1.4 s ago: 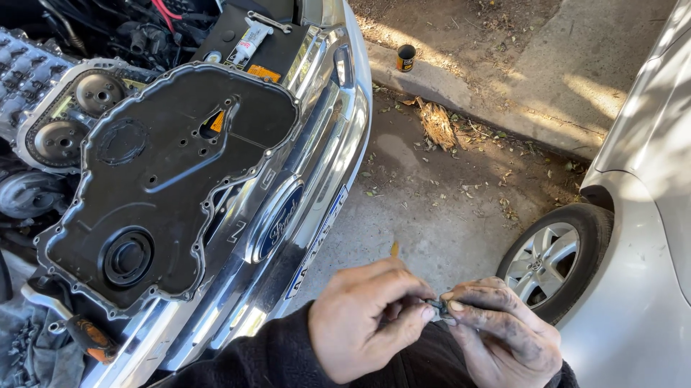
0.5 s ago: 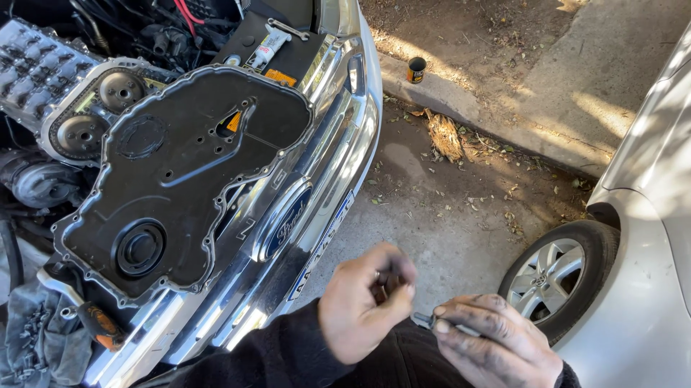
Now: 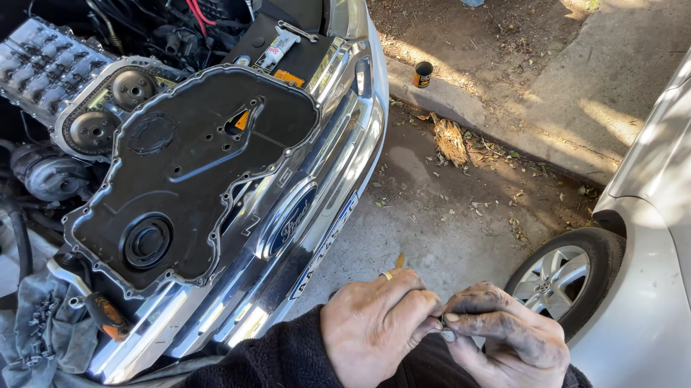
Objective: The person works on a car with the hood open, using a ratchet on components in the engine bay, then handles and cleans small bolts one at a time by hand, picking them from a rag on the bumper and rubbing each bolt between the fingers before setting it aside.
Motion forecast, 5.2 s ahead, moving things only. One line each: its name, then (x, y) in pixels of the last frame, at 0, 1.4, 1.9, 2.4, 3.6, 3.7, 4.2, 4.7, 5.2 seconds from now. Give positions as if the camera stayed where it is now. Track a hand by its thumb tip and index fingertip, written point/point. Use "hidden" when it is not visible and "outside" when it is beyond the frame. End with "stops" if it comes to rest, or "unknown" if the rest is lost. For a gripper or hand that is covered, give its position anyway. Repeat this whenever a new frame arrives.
small dark metal bolt: (443, 321) hidden hidden outside hidden hidden hidden hidden hidden
small dark metal bolt: hidden hidden hidden hidden (82, 370) (121, 363) (324, 316) (390, 306) (420, 302)
left hand: (432, 324)/(429, 305) (382, 340)/(385, 339) outside outside (75, 380)/(75, 374) (116, 376)/(114, 365) (302, 337)/(295, 309) (370, 311)/(369, 304) (406, 311)/(418, 287)

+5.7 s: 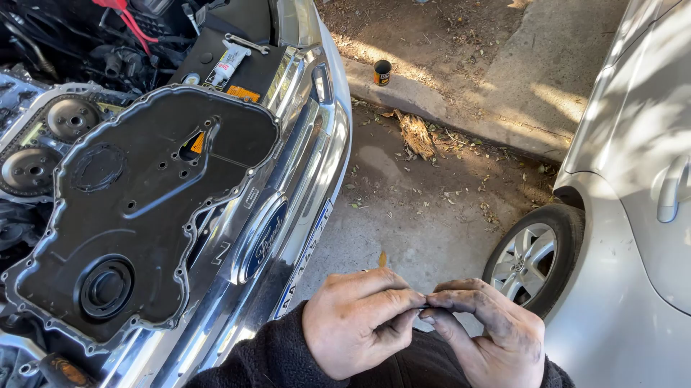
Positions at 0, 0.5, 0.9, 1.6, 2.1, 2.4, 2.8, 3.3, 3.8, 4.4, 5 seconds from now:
small dark metal bolt: (424, 307) (436, 303) (448, 296) (450, 311) (452, 316) (450, 316) (453, 306) (449, 302) (447, 307) (447, 311) (448, 315)
left hand: (408, 316)/(421, 299) (420, 309)/(431, 295) (435, 307)/(441, 292) (431, 320)/(444, 308) (434, 322)/(446, 315) (432, 321)/(442, 313) (401, 281)/(414, 264) (438, 309)/(445, 296) (438, 312)/(444, 289) (441, 315)/(436, 313) (434, 323)/(444, 307)
right hand: (425, 321)/(435, 305) (439, 315)/(453, 302) (450, 306)/(461, 299) (448, 321)/(464, 313) (451, 325)/(467, 317) (450, 326)/(465, 317) (464, 311)/(461, 300) (455, 316)/(453, 300) (453, 318)/(451, 304) (441, 329)/(451, 323) (453, 326)/(454, 316)

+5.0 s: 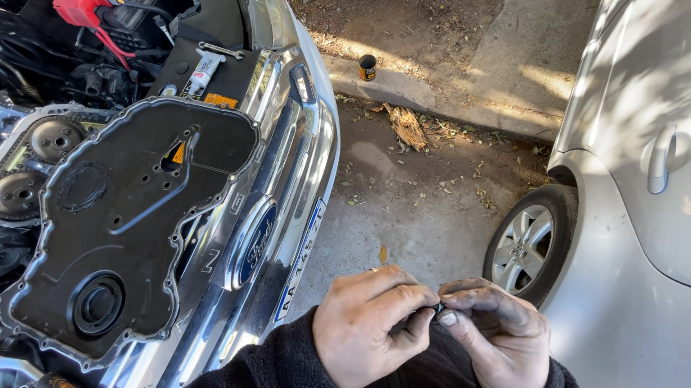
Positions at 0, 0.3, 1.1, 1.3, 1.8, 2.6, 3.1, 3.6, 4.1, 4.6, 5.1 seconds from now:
small dark metal bolt: (438, 307) (436, 309) (436, 311) (436, 312) (436, 313) (435, 312) (435, 311) (434, 304) (434, 302) (417, 319) (261, 375)
left hand: (423, 317)/(431, 300) (424, 322)/(430, 307) (420, 318)/(422, 314) (424, 314)/(419, 307) (420, 323)/(425, 308) (417, 325)/(412, 324) (423, 314)/(422, 308) (422, 312)/(424, 298) (426, 313)/(426, 296) (406, 312)/(406, 311) outside/(256, 381)
right hand: (446, 318)/(446, 309) (441, 327)/(449, 314) (433, 333)/(438, 322) (432, 336)/(439, 326) (440, 331)/(449, 312) (432, 343)/(433, 340) (440, 332)/(451, 320) (444, 315)/(446, 302) (445, 317)/(449, 302) (423, 339)/(426, 328) (395, 294)/(376, 289)

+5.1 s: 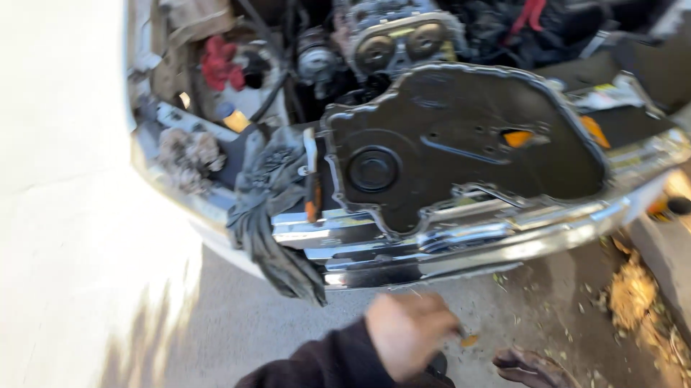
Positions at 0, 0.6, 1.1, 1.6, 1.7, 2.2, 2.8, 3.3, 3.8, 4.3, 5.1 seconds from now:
small dark metal bolt: hidden hidden hidden hidden (313, 174) (562, 302) outside outside outside outside outside
left hand: (444, 335)/(452, 331) (260, 195)/(258, 199) (284, 169)/(286, 168) (278, 160)/(283, 157) (303, 175)/(310, 172) (556, 290)/(565, 288) outside outside outside outside outside
right hand: (531, 377)/(518, 353) (469, 333)/(461, 332) (465, 332)/(459, 327) (449, 328)/(441, 326) (417, 314)/(417, 296) (546, 321)/(566, 305) outside outside outside outside outside

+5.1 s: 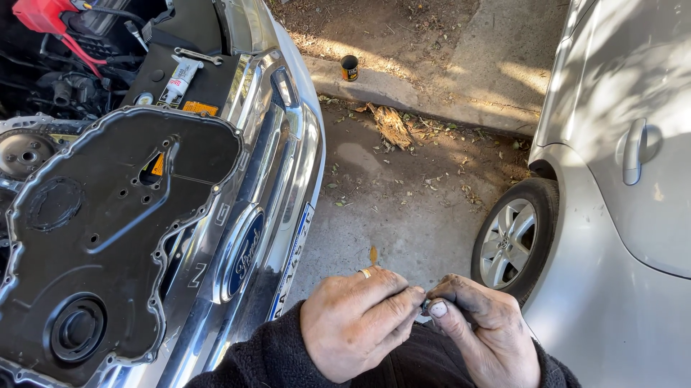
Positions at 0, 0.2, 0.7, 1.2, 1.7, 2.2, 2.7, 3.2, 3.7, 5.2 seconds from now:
small dark metal bolt: (425, 306) (424, 305) (420, 308) (422, 301) (424, 308) (410, 321) (424, 306) (428, 308) (426, 321) (425, 319)
left hand: (411, 314)/(421, 291) (409, 313)/(419, 293) (406, 311)/(409, 306) (390, 289)/(400, 264) (410, 316)/(417, 305) (390, 280)/(389, 278) (411, 313)/(411, 304) (414, 318)/(414, 309) (416, 327)/(412, 325) (415, 334)/(410, 326)
right hand: (434, 307)/(426, 315) (432, 308)/(427, 308) (423, 318)/(426, 302) (433, 311)/(431, 300) (429, 319)/(432, 303) (416, 330)/(419, 314) (428, 319)/(431, 299) (436, 324)/(442, 306) (429, 332)/(434, 314) (428, 336)/(434, 312)

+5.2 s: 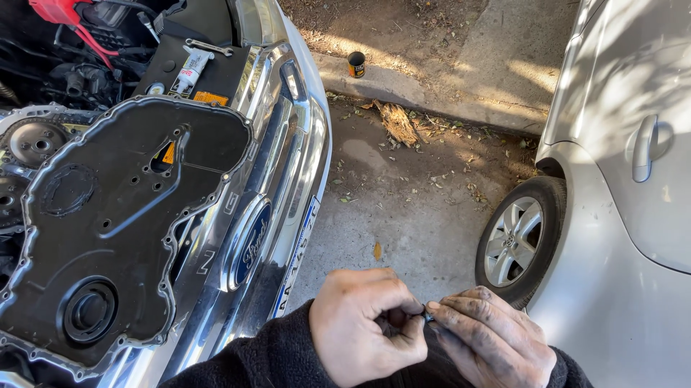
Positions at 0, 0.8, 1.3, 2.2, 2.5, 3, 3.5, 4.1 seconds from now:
small dark metal bolt: (426, 315) (435, 312) (434, 306) (430, 305) (438, 304) (435, 306) (428, 315) (441, 304)
left hand: (416, 330)/(411, 322) (415, 322)/(420, 310) (392, 280)/(397, 257) (360, 245)/(372, 239) (425, 312)/(425, 301) (422, 316)/(424, 303) (414, 318)/(418, 315) (428, 317)/(430, 303)
right hand: (430, 333)/(436, 309) (441, 329)/(447, 308) (441, 319)/(444, 303) (441, 322)/(445, 304) (444, 317)/(447, 299) (445, 323)/(447, 306) (430, 328)/(438, 314) (450, 316)/(450, 298)

